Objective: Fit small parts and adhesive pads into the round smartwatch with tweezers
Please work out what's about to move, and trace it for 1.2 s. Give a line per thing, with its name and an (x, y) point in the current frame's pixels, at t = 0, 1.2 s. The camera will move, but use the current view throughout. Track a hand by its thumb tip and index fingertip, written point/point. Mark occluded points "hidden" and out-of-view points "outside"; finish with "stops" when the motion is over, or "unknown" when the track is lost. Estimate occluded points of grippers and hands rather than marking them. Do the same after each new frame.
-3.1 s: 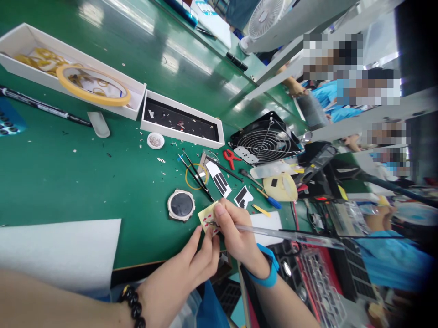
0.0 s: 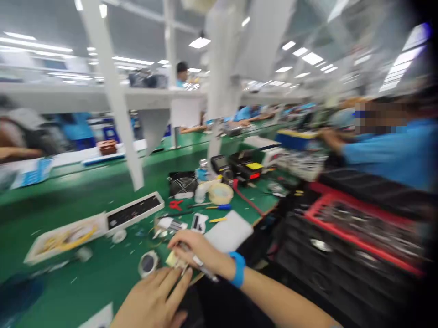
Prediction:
clear ballpoint pen: (198, 262) (179, 276)
yellow paper note with red stickers: (175, 260) (146, 268)
round smartwatch: (148, 264) (136, 276)
left hand: (175, 312)/(188, 283) (130, 294)/(143, 262)
right hand: (173, 253)/(169, 252) (154, 261)/(150, 263)

